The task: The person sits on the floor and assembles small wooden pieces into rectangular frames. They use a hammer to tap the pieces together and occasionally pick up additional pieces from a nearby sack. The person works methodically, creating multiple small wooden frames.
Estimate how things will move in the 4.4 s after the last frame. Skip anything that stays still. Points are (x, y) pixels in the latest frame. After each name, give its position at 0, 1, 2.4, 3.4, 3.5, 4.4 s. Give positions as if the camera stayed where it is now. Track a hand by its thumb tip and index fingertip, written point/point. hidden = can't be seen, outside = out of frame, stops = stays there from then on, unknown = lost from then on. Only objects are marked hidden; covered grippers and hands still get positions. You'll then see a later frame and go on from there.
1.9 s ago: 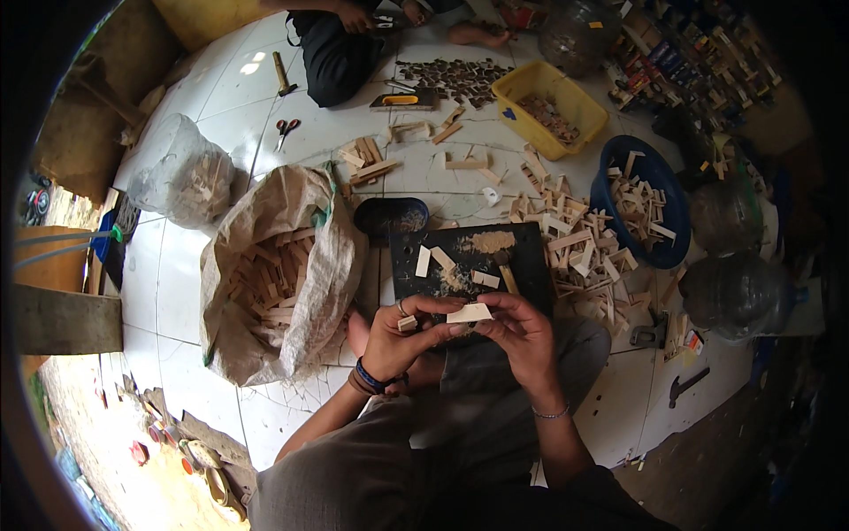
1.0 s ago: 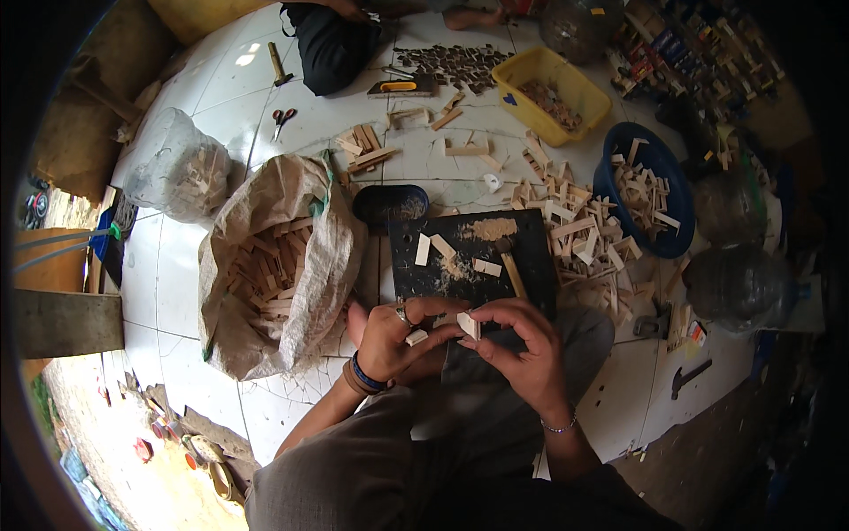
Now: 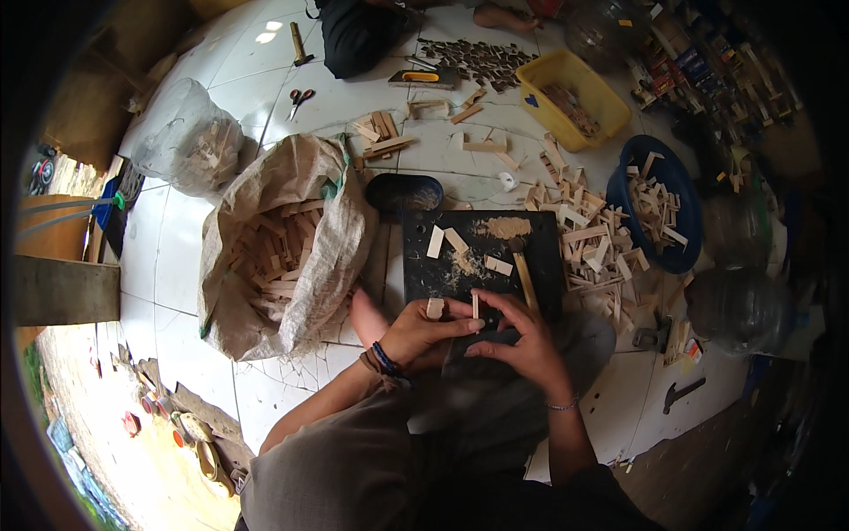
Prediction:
flat wooden strip: (475, 305) (509, 272) (485, 305) (492, 295) stops
short wooden block: (435, 308) (439, 270) (473, 307) (478, 308) stops
flat wooden strip: (478, 305) (490, 280) stops
left hand: (471, 325)/(476, 314) (444, 284)/(443, 256) (464, 317)/(473, 293) (471, 321)/(464, 294) (473, 320)/(465, 293) (475, 319)/(470, 287)
right hand: (474, 339)/(478, 296) (510, 280)/(514, 265) (488, 313)/(484, 295) (493, 304)/(486, 304) (495, 302)/(488, 303) (499, 298)/(491, 301)

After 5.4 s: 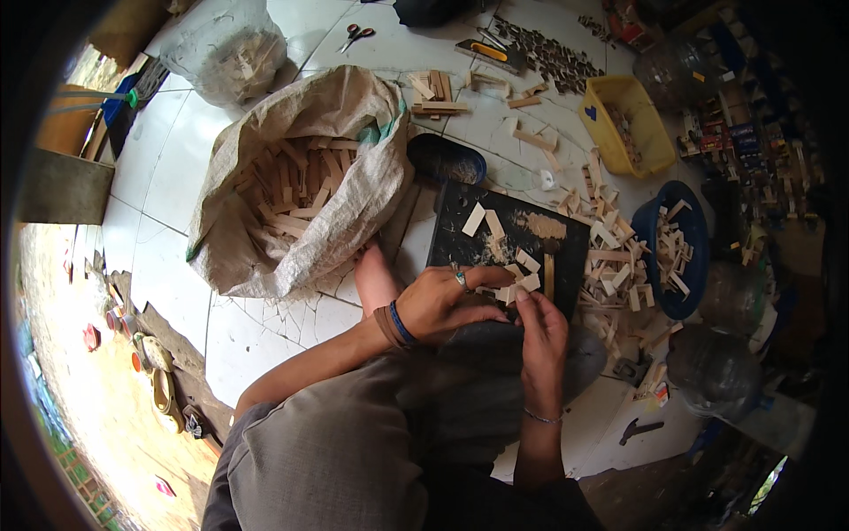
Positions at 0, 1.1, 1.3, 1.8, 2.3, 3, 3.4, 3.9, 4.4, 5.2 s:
short wooden block: (505, 293) (497, 290) stops
left hand: (495, 310)/(502, 274) (440, 171)/(440, 167) (444, 162)/(443, 155) (439, 140)/(441, 137) (466, 173)/(478, 166) (491, 234)/(499, 226) (473, 227)/(486, 218) (488, 239)/(501, 223) (492, 249)/(506, 233) (481, 282)/(488, 275)
right hand: (521, 292)/(514, 292) (512, 287)/(502, 292) (511, 287)/(501, 293) (503, 286)/(495, 288) stops

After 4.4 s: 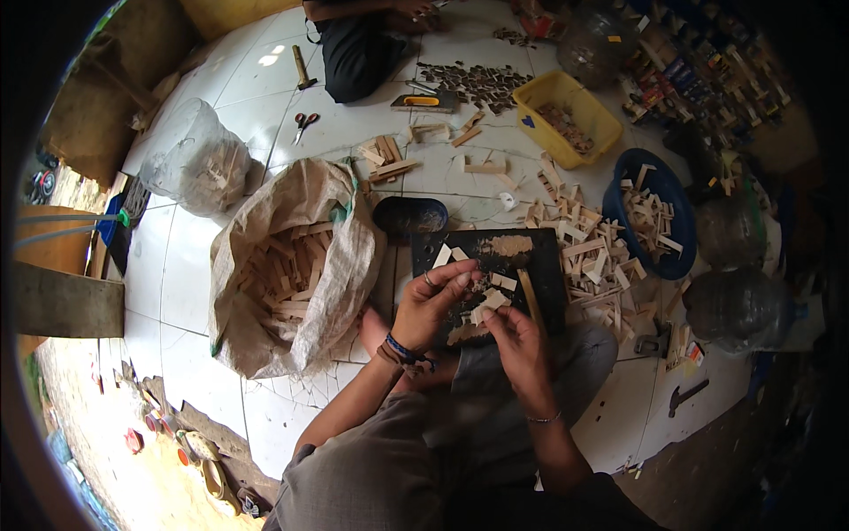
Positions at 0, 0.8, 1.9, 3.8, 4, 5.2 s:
wooden-handled ball-peen hammer: (529, 292) (529, 292) (529, 292) (534, 299) (565, 276) (530, 331)
left hand: (463, 282)/(473, 264) (462, 313)/(466, 305) (461, 314)/(465, 304) (465, 317)/(478, 297) (459, 307)/(463, 289) (467, 319)/(451, 297)
right hand: (487, 311)/(481, 313) (485, 312)/(481, 317) (474, 316)/(473, 310) (539, 328)/(552, 324) (574, 321)/(575, 310) (548, 382)/(551, 341)

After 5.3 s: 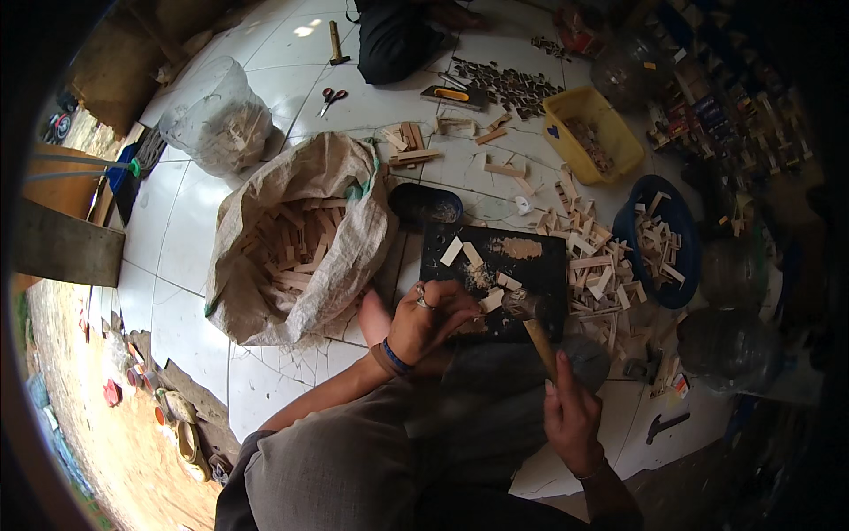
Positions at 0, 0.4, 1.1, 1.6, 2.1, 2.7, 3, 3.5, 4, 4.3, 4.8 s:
wooden-handled ball-peen hammer: (539, 340) (513, 339) (531, 258) (518, 249) (519, 251) (521, 251) (542, 285) (515, 335) (512, 336) (524, 333) (518, 267)
left hand: (469, 314)/(456, 289) (469, 314)/(456, 292) (468, 316)/(462, 291) (476, 331)/(470, 292) (479, 329)/(479, 299) stops
right hand: (540, 388)/(548, 347) (538, 388)/(543, 347) (508, 300)/(511, 303) (494, 291)/(497, 306) (496, 290)/(500, 306) (501, 293)/(503, 304) (539, 332)/(550, 298) (533, 377)/(534, 339) (538, 379)/(536, 340) (543, 377)/(545, 339) (507, 307)/(497, 310)

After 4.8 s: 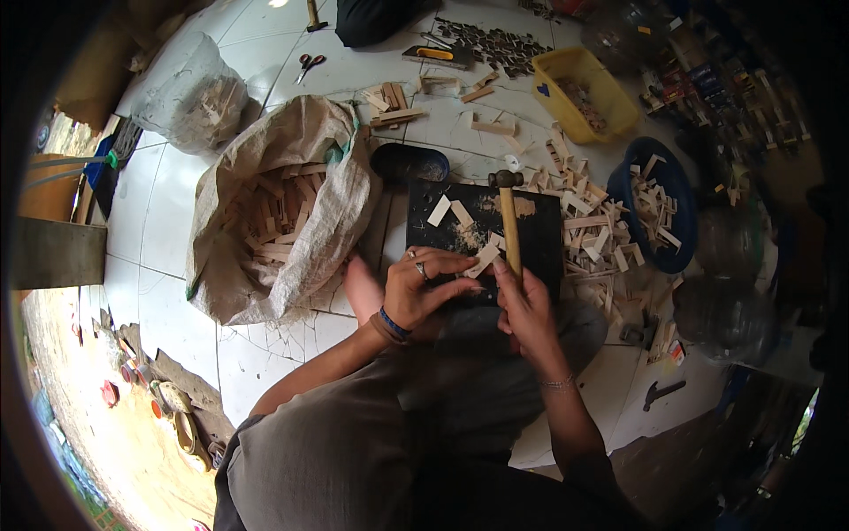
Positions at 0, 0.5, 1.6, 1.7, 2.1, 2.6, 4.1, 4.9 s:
wooden-handled ball-peen hammer: (511, 226) (495, 234) (539, 280) (535, 292) (529, 301) (562, 298) (548, 253) (535, 234)
flat wooden strip: (483, 260) (466, 245) (469, 248) (470, 249) (475, 254) (474, 254) (457, 240) (469, 264)
short wooden block: hidden (473, 267) (476, 275) (476, 271) (476, 270) (476, 272) (463, 258) (457, 259)
left hand: (472, 288)/(469, 264) (475, 279)/(478, 261) (476, 282)/(478, 263) (477, 285)/(475, 254) (478, 286)/(466, 253) (475, 284)/(462, 257) (462, 272)/(458, 242) (444, 278)/(439, 253)
right hand: (500, 269)/(490, 273) (471, 277)/(474, 266) (541, 321)/(543, 297) (547, 332)/(552, 296) (547, 352)/(552, 308) (551, 351)/(567, 309) (553, 300)/(564, 269) (487, 272)/(493, 264)

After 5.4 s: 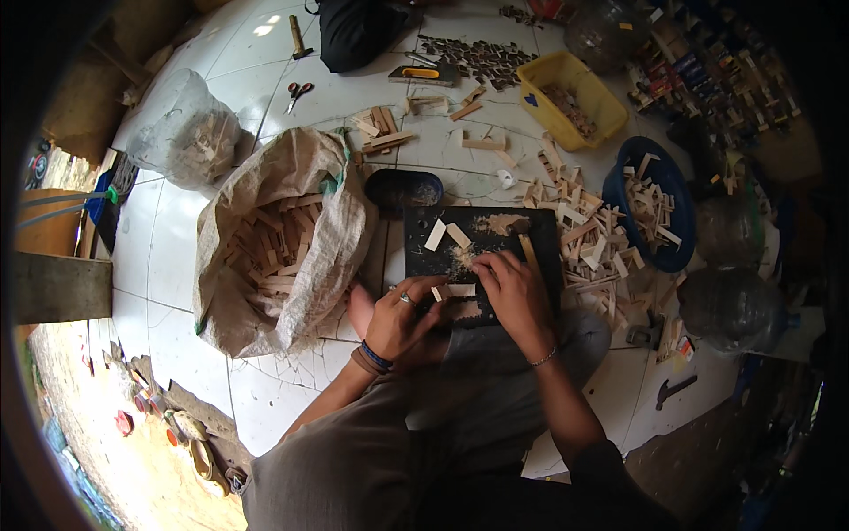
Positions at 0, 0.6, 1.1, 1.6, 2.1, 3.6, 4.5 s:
right hand: (476, 268)/(478, 260) (479, 268)/(490, 263) (518, 285)/(515, 273) (510, 272)/(508, 261) (496, 262)/(498, 259) (495, 276)/(494, 270) (492, 273)/(492, 269)

